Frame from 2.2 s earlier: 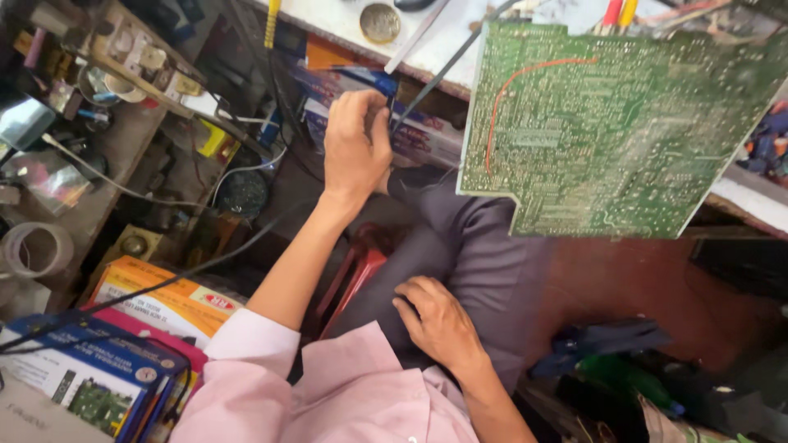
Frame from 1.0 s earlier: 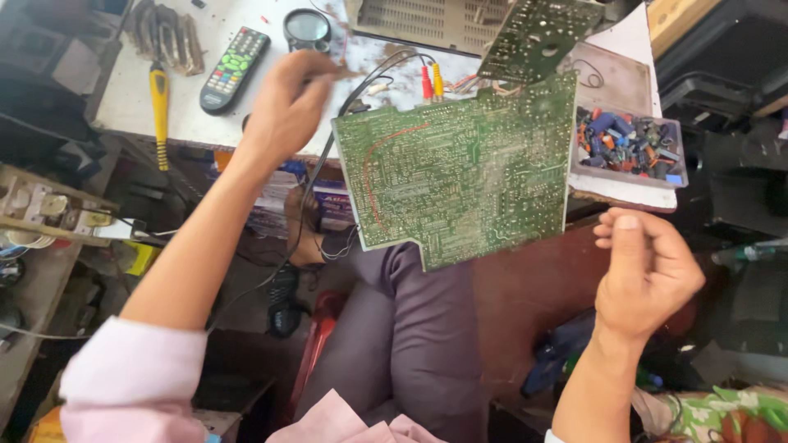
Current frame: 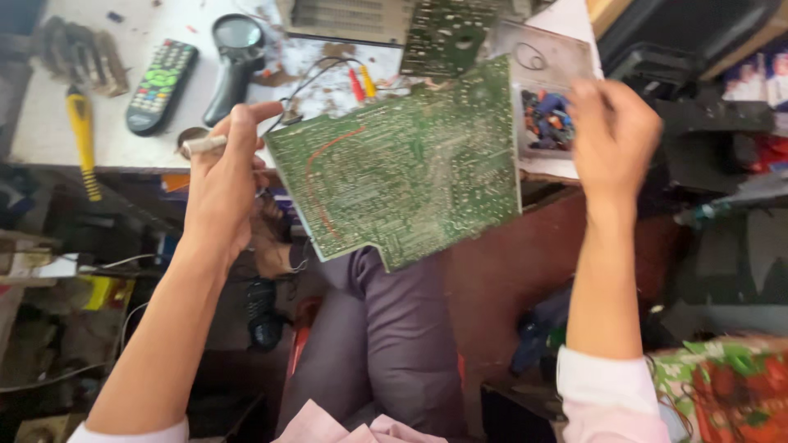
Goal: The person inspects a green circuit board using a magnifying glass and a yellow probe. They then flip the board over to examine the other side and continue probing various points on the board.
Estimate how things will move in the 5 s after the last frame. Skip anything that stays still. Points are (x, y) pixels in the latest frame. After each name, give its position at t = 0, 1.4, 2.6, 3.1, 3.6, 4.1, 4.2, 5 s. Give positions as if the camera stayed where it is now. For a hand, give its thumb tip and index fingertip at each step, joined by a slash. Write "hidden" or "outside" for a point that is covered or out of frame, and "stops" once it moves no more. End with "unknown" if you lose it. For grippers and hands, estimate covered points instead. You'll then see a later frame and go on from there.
large green and brown circuit board: (404, 166) (456, 230) (341, 187) (373, 160) (399, 134) (395, 129) stops
black AV cable with red, yellow and white plugs: (265, 133) (270, 217) (190, 229) (254, 224) (306, 211) (337, 279) (335, 248) (335, 248)
left hand: (247, 109)/(277, 109) (226, 209)/(273, 200) (153, 231)/(176, 239) (224, 220)/(249, 227) (297, 219)/(314, 225) (312, 288)/(325, 299) (310, 294)/(311, 308) (287, 65)/(279, 52)
right hand: (583, 89)/(577, 94) (673, 217)/(619, 202) (469, 283)/(481, 258) (479, 205)/(474, 194) (509, 189)/(526, 170) (486, 244)/(491, 235) (479, 256)/(484, 248) (389, 240)/(397, 219)

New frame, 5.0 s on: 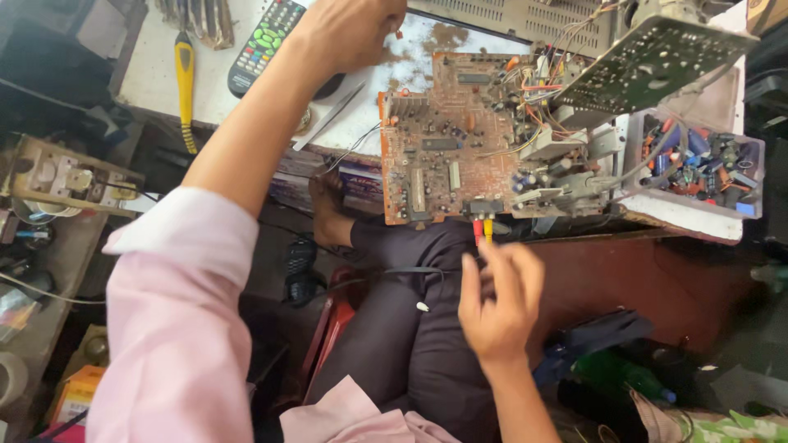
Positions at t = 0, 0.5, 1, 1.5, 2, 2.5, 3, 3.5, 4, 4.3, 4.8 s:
large green and brown circuit board: (492, 141) (484, 121) (485, 118) (488, 121) (478, 116) stops
left hand: (394, 48)/(388, 32) (371, 61)/(378, 66) (373, 77)/(385, 76) (373, 83)/(383, 71) (377, 65)/(370, 34) (376, 66)/(372, 39) (377, 67)/(372, 48) (377, 66)/(378, 55) (372, 57)/(379, 58) (371, 60)/(376, 52) (354, 191)/(371, 144)
right hand: (465, 264)/(481, 246) (464, 197)/(481, 180) (460, 192)/(480, 177) (459, 191)/(494, 181) (448, 188)/(484, 178) stops

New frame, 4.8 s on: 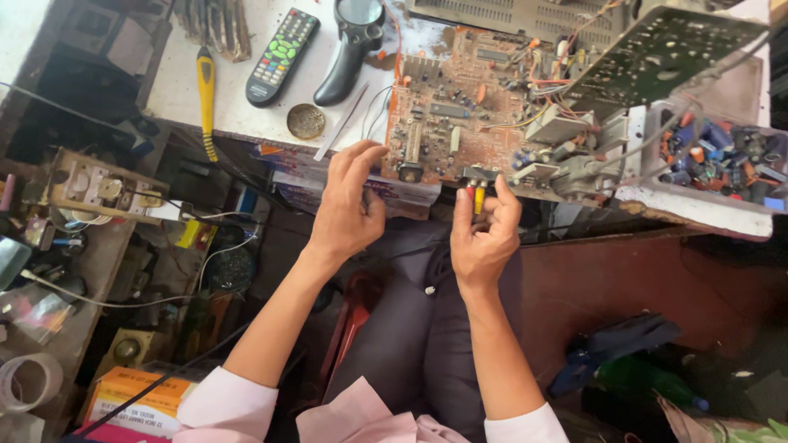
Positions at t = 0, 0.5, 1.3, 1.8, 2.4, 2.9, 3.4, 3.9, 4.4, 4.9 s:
large green and brown circuit board: (495, 113) (500, 120) (499, 114) (502, 114) (502, 115) (512, 141) (513, 141) (507, 150) (594, 256) (514, 215)
left hand: (367, 193)/(383, 146) (379, 201)/(398, 146) (419, 62)/(403, 53) (411, 60)/(397, 57) (389, 73)/(403, 40) (383, 204)/(397, 142) (385, 190)/(404, 124) (393, 213)/(415, 146) (386, 263)/(421, 196) (390, 110)/(419, 147)
right hand: (462, 194)/(498, 177) (462, 201)/(497, 182) (463, 202)/(497, 183) (464, 202)/(497, 181) (469, 212)/(498, 192) (600, 242)/(604, 230) (607, 225)/(617, 213) (607, 226)/(612, 216) outside (702, 132)/(699, 151)

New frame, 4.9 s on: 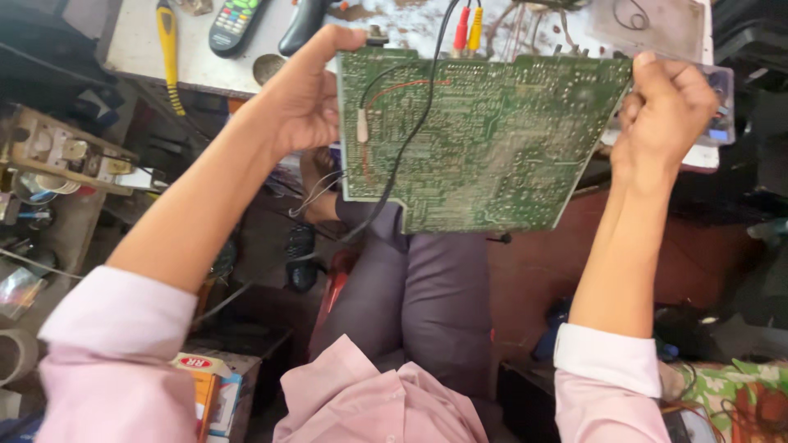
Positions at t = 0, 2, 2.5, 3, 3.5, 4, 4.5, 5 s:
large green and brown circuit board: (478, 138) (491, 112) stops
yellow soldering iron: (166, 34) (176, 94) (403, 234) (517, 251) (450, 250) (488, 245) (447, 239) (449, 236)
black AV cable with red, yellow and white plugs: (400, 158) (400, 158) (400, 158) (371, 143) (355, 143) stops
left hand: (354, 35)/(385, 80) (189, 84)/(180, 90) (392, 277)/(376, 262) (368, 188)/(360, 164) (363, 162)/(363, 163) (358, 161)/(358, 161) (365, 161)/(363, 161) (366, 161)/(365, 166)
right hand: (646, 56)/(645, 75) (424, 225)/(423, 219) (383, 256)/(403, 247) (557, 265)/(529, 241) (446, 246)/(453, 232) (501, 243)/(504, 235) (443, 234)/(449, 220) (445, 232)/(450, 217)

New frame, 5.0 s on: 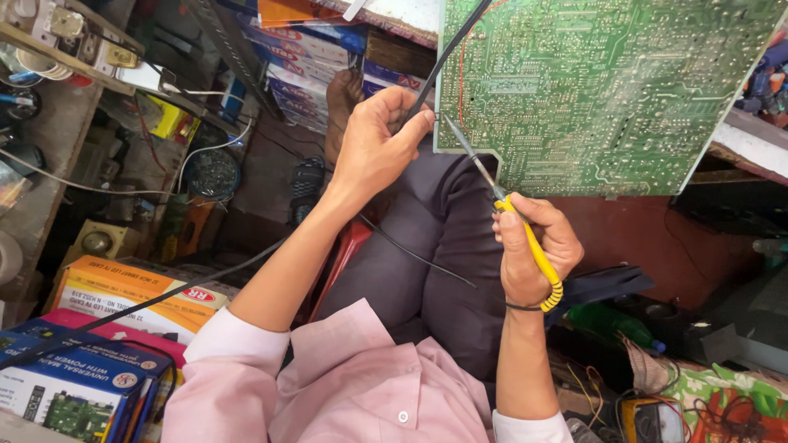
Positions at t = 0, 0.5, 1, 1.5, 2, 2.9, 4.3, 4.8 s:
yellow soldering iron: (520, 224) (521, 224) (520, 225) (534, 234) (494, 258) (400, 212) outside outside
black AV cable with red, yellow and white plugs: (428, 84) (430, 82) (433, 67) (439, 51) stops
left hand: (431, 113)/(426, 118) (431, 113)/(426, 120) (419, 110)/(415, 107) (391, 104)/(388, 93) (479, 275)/(473, 264) (408, 240)/(401, 211) outside outside
right hand: (508, 215)/(517, 199) (512, 212)/(520, 198) (525, 221)/(532, 206) (543, 234)/(549, 214) (479, 254)/(510, 238) (407, 255)/(447, 218) (418, 239)/(422, 231) (419, 234)/(421, 226)

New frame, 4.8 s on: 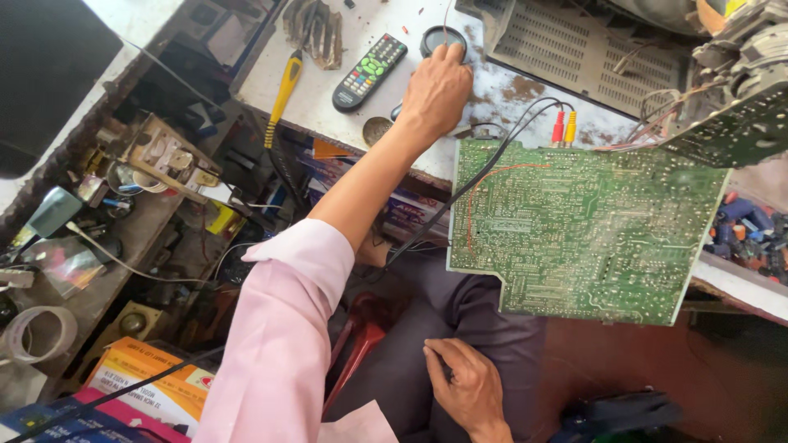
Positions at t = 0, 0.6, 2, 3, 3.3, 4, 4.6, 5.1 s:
yellow soldering iron: (289, 80) hidden (289, 110) (541, 384) (538, 375) (533, 372) stops
left hand: (456, 84)/(458, 82) (308, 74)/(315, 67) (286, 136)/(269, 146) (460, 268)/(479, 263) (464, 270)/(470, 267) stops
right hand: (429, 351)/(432, 343) (427, 349)/(428, 343) (403, 350)/(405, 338) (543, 385)/(547, 369) (537, 374)/(542, 360) (529, 371)/(536, 356) stops

